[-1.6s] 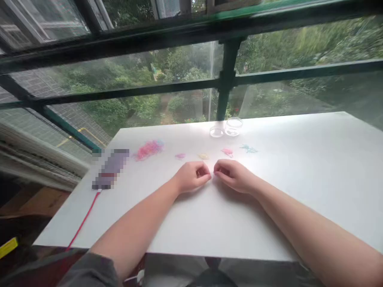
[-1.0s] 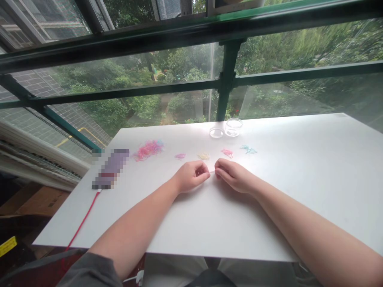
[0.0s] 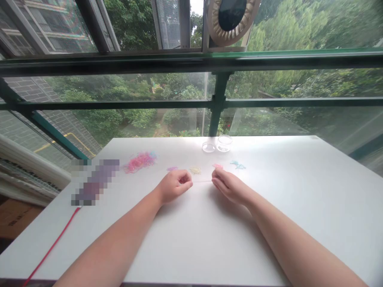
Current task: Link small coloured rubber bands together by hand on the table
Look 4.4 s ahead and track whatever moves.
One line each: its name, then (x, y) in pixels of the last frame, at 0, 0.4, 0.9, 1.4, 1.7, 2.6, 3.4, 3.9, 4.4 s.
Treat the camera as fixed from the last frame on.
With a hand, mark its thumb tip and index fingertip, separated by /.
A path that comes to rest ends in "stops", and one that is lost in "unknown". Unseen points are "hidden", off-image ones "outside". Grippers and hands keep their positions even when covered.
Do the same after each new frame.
small pink rubber band: (202, 182) (202, 187) (201, 187) (201, 183) (204, 177) (228, 166) hidden hidden hidden
left hand: (192, 184)/(189, 187) (198, 189)/(196, 191) (199, 190)/(197, 191) (197, 186)/(196, 187) (195, 184)/(194, 184) stops
right hand: (215, 180)/(218, 184) (209, 190)/(206, 188) (208, 190)/(204, 189) (208, 185)/(208, 187) (210, 180)/(210, 183) (236, 164)/(229, 162) (232, 167)/(226, 162) (236, 164)/(230, 156) (229, 170)/(225, 163)

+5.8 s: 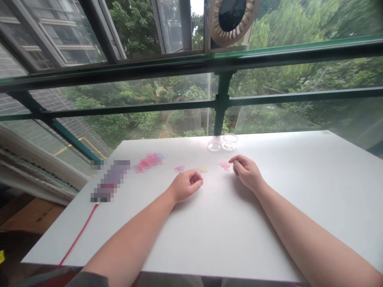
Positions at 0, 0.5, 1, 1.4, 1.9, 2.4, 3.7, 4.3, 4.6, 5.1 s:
left hand: (202, 183)/(201, 184) (198, 190)/(193, 192) (146, 175)/(145, 173) (160, 154)/(164, 153) (154, 158)/(159, 156) (146, 167)/(155, 157) (153, 155)/(156, 150) (149, 161)/(152, 158) (147, 158)/(149, 158) (147, 160)/(148, 157)
right hand: (234, 163)/(230, 165) (221, 179)/(229, 186) (219, 178)/(229, 187) (219, 178)/(226, 186) (219, 176)/(225, 185) (217, 179)/(224, 186) stops

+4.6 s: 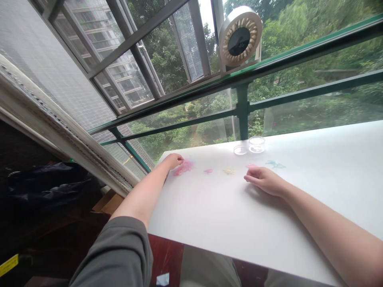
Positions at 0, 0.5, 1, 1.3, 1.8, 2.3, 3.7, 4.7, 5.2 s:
small pale yellow rubber band: hidden hidden hidden (191, 166) (235, 181) (235, 185) stops
small purple rubber band: hidden hidden hidden hidden (230, 186) (235, 201) stops
left hand: (182, 162)/(183, 163) (182, 164)/(182, 162) (181, 162)/(181, 163) (193, 163)/(191, 164) (237, 181)/(231, 180) (235, 185)/(231, 184) (237, 188)/(235, 188) (232, 188)/(231, 189) (234, 189)/(233, 190)
right hand: (241, 178)/(250, 184) (241, 178)/(250, 184) (243, 179)/(251, 185) (244, 181)/(250, 186) (239, 185)/(236, 180) (240, 186)/(238, 188) (242, 186)/(243, 188) (244, 187)/(245, 189) (242, 190)/(242, 192)

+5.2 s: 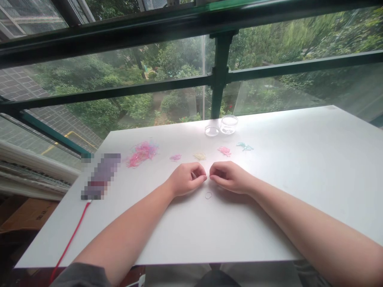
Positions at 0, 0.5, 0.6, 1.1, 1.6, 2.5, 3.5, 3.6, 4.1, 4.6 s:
small pale yellow rubber band: (208, 177) (210, 177) (210, 175) (209, 176) (209, 177) (209, 173) (201, 157) (199, 156) (198, 156) hidden
left hand: (205, 179)/(204, 179) (205, 180)/(202, 181) (205, 180)/(201, 181) (203, 180)/(199, 181) (202, 181)/(199, 182) (205, 179)/(206, 175) (198, 160)/(199, 161) (196, 157)/(197, 157) (195, 156)/(197, 156) (193, 168)/(194, 169)
right hand: (214, 179)/(214, 181) (218, 177)/(220, 178) (222, 175)/(224, 175) (221, 176)/(224, 176) (220, 177)/(223, 177) (216, 176)/(218, 178) (215, 166)/(216, 169) (214, 170)/(215, 172) (214, 178)/(214, 181) (214, 173)/(209, 176)

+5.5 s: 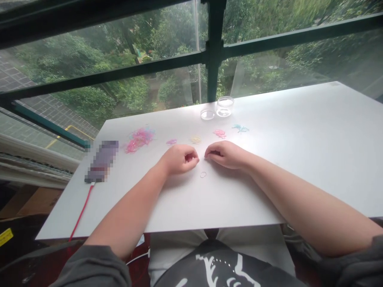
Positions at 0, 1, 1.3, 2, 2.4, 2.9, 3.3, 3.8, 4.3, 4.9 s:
small purple rubber band: (203, 174) (201, 154) (202, 154) (203, 155) (202, 155) (204, 152) (202, 152) (202, 155) (202, 149) (199, 150)
left hand: (197, 161)/(197, 163) (199, 157)/(200, 158) (202, 156)/(202, 157) (202, 157)/(202, 157) (201, 158)/(201, 159) (197, 154)/(197, 157) (197, 155)/(197, 157) (200, 158)/(199, 160) (194, 153)/(193, 155) (196, 155)/(195, 157)
right hand: (211, 156)/(205, 159) (206, 157)/(206, 158) (205, 156)/(207, 159) (206, 157)/(207, 159) (207, 155)/(207, 159) (212, 152)/(214, 155) (209, 153)/(210, 156) (207, 156)/(208, 157) (213, 150)/(215, 152) (211, 152)/(212, 153)

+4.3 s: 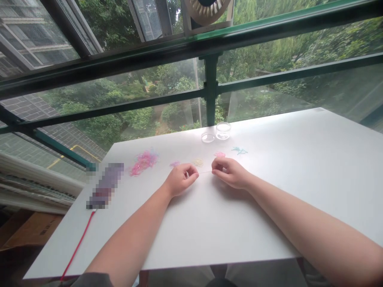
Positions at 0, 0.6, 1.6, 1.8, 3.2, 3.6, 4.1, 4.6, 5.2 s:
small purple rubber band: (205, 172) (202, 173) (180, 164) (170, 164) hidden hidden hidden hidden hidden
left hand: (197, 175)/(197, 177) (199, 177)/(198, 179) (178, 164)/(179, 165) (168, 162)/(169, 162) (166, 163)/(174, 161) (168, 163)/(175, 161) (166, 163)/(174, 162) (136, 162)/(138, 159) (149, 157)/(144, 151)
right hand: (216, 172)/(217, 174) (214, 174)/(215, 175) (212, 179)/(211, 181) stops

